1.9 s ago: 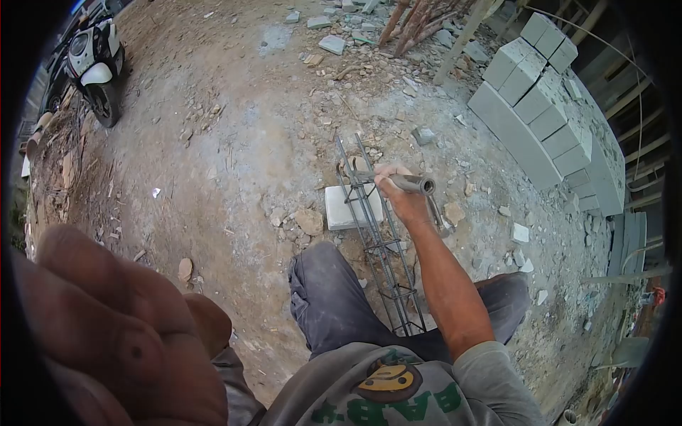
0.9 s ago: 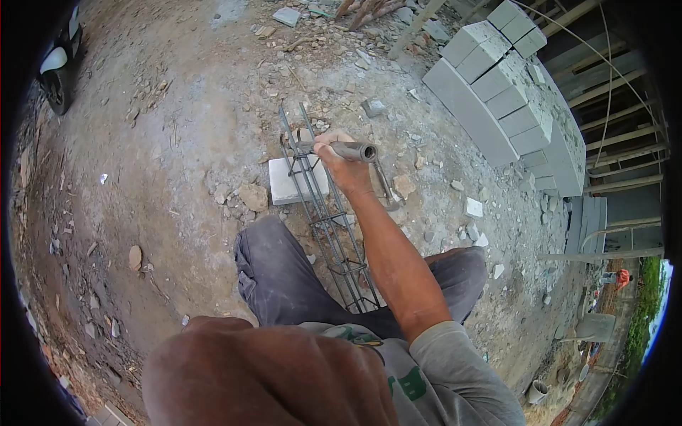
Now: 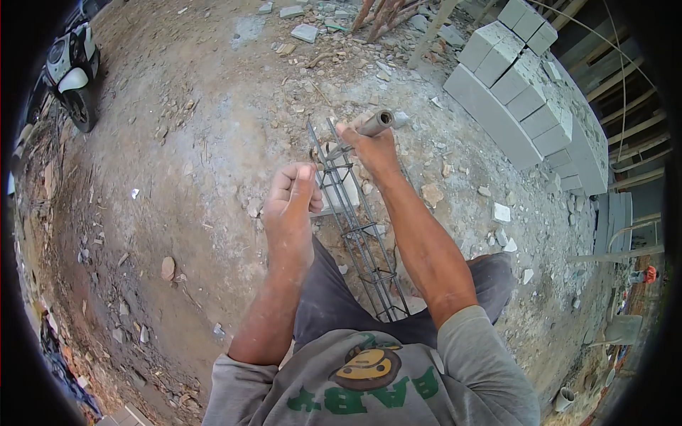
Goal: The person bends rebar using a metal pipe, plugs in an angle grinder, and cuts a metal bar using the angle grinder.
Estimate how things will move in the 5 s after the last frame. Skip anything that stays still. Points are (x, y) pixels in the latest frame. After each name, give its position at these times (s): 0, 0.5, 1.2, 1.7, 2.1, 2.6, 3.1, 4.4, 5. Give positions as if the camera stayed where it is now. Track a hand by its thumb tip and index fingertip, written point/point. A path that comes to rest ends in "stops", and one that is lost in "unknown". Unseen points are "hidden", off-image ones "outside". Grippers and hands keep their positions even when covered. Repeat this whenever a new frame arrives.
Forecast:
metal pipe: (360, 134) (324, 120) (386, 124) (452, 175) (458, 185) stops
long rebar cage: (359, 231) (362, 236) (355, 227) (354, 228) (353, 225) (357, 225) (354, 223) (318, 258) (346, 235)
left hand: (305, 168)/(313, 171) (357, 231)/(339, 219) (358, 234)/(341, 224) (359, 233)/(346, 234) (360, 232)/(349, 231) (353, 223)/(330, 215) (332, 239)/(354, 247) (286, 275)/(312, 282) (365, 233)/(355, 252)
right hand: (341, 131)/(350, 140) (307, 122)/(321, 122) (389, 98)/(397, 100) (483, 182)/(472, 186) (355, 248)/(381, 222) (365, 272)/(388, 238) (364, 272)/(386, 238) (354, 278)/(349, 273) (360, 261)/(358, 266)

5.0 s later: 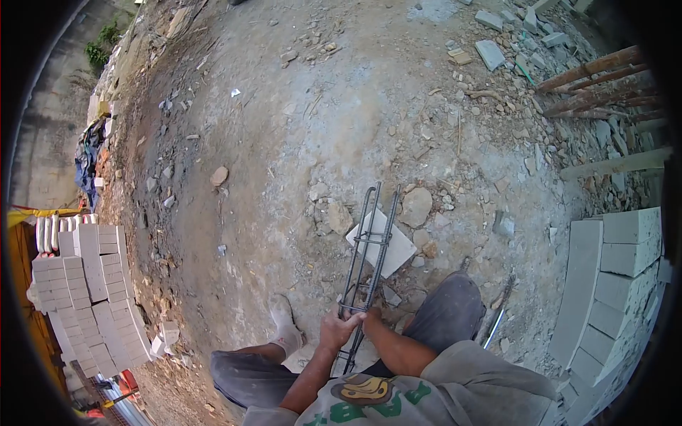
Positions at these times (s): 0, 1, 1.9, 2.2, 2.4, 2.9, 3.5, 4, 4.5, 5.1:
metal pipe: (499, 313) (499, 313) (491, 305) (480, 319) (490, 312) (473, 285) (314, 182) (336, 187) (368, 191) (382, 160)
long rebar cage: (360, 288) (354, 287) (359, 270) (372, 274) stops
left hand: (361, 314)/(342, 317) (369, 315)/(353, 318) (376, 308)/(347, 302) (406, 309)/(394, 303) (408, 307)/(399, 295) (521, 335)/(556, 300) (280, 147)/(296, 164) (299, 152)/(318, 175) (309, 146)/(328, 172) (365, 86)/(369, 120)
right hand: (359, 306)/(355, 307) (503, 266)/(502, 264) (482, 330)/(488, 330) (478, 325)/(482, 321) (493, 315)/(493, 306) (465, 244)/(454, 229) (481, 289)/(480, 288) (461, 311)/(459, 312) (457, 330)/(459, 330) (443, 321)/(447, 318)

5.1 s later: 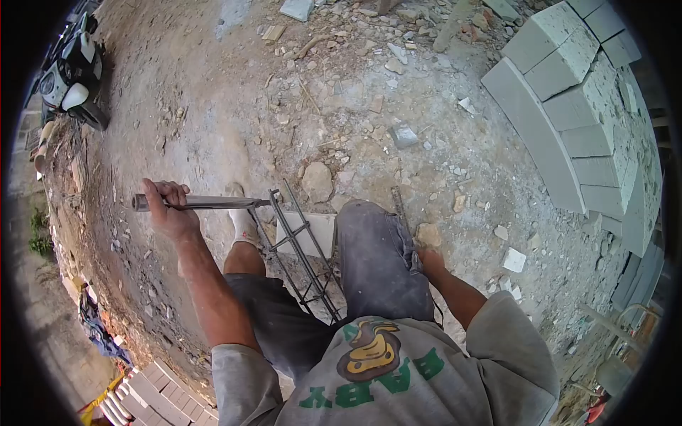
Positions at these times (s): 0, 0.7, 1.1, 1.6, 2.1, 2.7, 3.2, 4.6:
metal pipe: (200, 202) (181, 221) (183, 242) (181, 235) (177, 231) (171, 208) (165, 203) (144, 170)
dark iron rebar bending tool: (403, 218) (403, 218) (403, 218) (399, 213) (386, 210) (243, 155) (245, 154) hidden
left hand: (142, 183)/(163, 194) (144, 202)/(164, 215) (155, 226)/(175, 238) (159, 212)/(174, 228) (156, 207)/(172, 222) (146, 171)/(162, 185) (141, 176)/(150, 162) (132, 152)/(153, 155)
right hand: (414, 257)/(418, 250) (401, 263)/(403, 254) (404, 263)/(407, 252) (423, 260)/(422, 244) (411, 217)/(418, 210) (236, 140)/(242, 120) (222, 133)/(232, 119) (220, 132)/(224, 127)

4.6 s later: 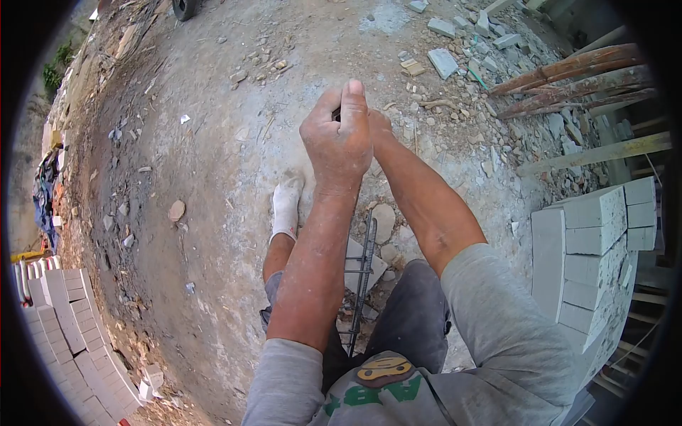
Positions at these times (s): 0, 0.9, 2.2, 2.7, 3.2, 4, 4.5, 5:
metal pipe: (337, 115) (353, 189) (361, 190) (363, 194) (350, 191) (353, 203) (315, 163) (281, 158)
dark iron rebar bending tool: hidden (364, 170) (361, 174) (360, 176) (364, 201) (357, 201) (362, 217) (357, 195)
left hand: (351, 84)/(360, 111) (358, 89)/(361, 116) (367, 89)/(370, 123) (382, 86)/(383, 119) (347, 100)/(354, 128) (346, 96)/(354, 134) (336, 108)/(337, 141) (305, 146)/(295, 159)
right hand: (356, 128)/(357, 124) (362, 146)/(371, 148) (353, 135)/(354, 142) (352, 132)/(354, 143) (363, 170)/(368, 166) (356, 169)/(361, 177) (350, 185)/(355, 184) (347, 164)/(355, 157)

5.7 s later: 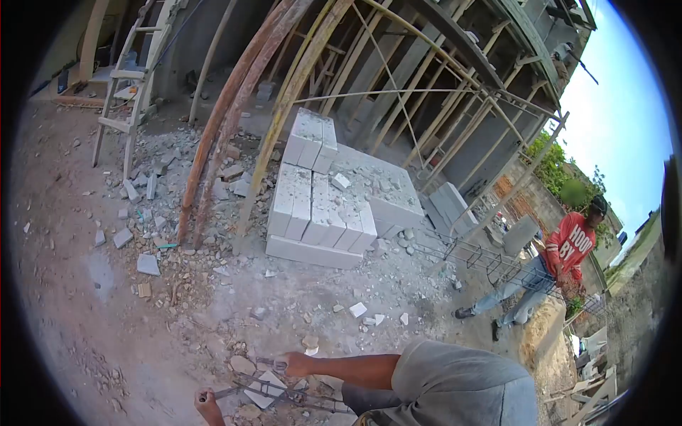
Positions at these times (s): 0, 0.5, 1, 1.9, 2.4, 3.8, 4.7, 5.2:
metal pipe: (221, 394) hidden hidden outside outside outside outside outside
dark iron rebar bending tool: (273, 362) (328, 381) (391, 393) outside outside outside outside outside

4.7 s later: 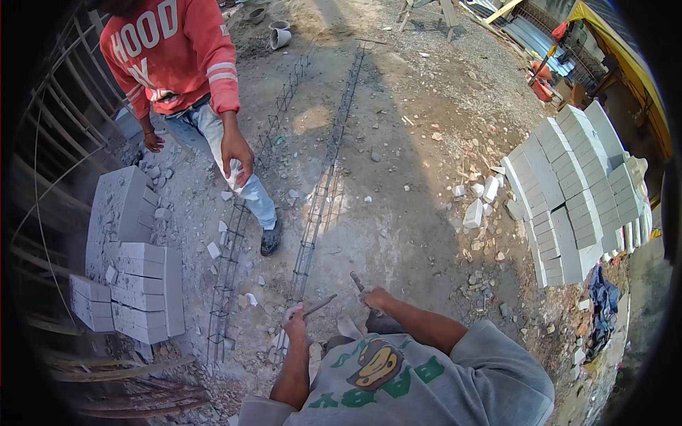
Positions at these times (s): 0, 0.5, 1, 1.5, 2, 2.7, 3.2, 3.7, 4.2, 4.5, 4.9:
metal pipe: (314, 308) (326, 274) (289, 274) (211, 312) (118, 372) (118, 372) (118, 372) (118, 372) hidden hidden hidden
dark iron rebar bending tool: (362, 290) (359, 268) (378, 255) (339, 280) (291, 311) (257, 306) (236, 308) (182, 328) hidden hidden hidden
left hand: (302, 310)/(300, 307) (310, 292)/(308, 290) (315, 279)/(315, 277) (250, 294)/(243, 293) (315, 376)/(310, 377) (307, 370)/(309, 368) (296, 378)/(296, 376) (313, 325)/(317, 326) (352, 203)/(353, 205) (380, 168)/(380, 172) (394, 112)/(393, 116)
right hand: (363, 301)/(363, 302) (366, 281)/(367, 280) (381, 257)/(381, 259) (342, 282)/(341, 284) (293, 319)/(294, 321) (256, 318)/(258, 318) (243, 328)/(241, 323) (381, 262)/(384, 261) (428, 208)/(429, 213) (430, 175)/(430, 177) (468, 151)/(469, 157)

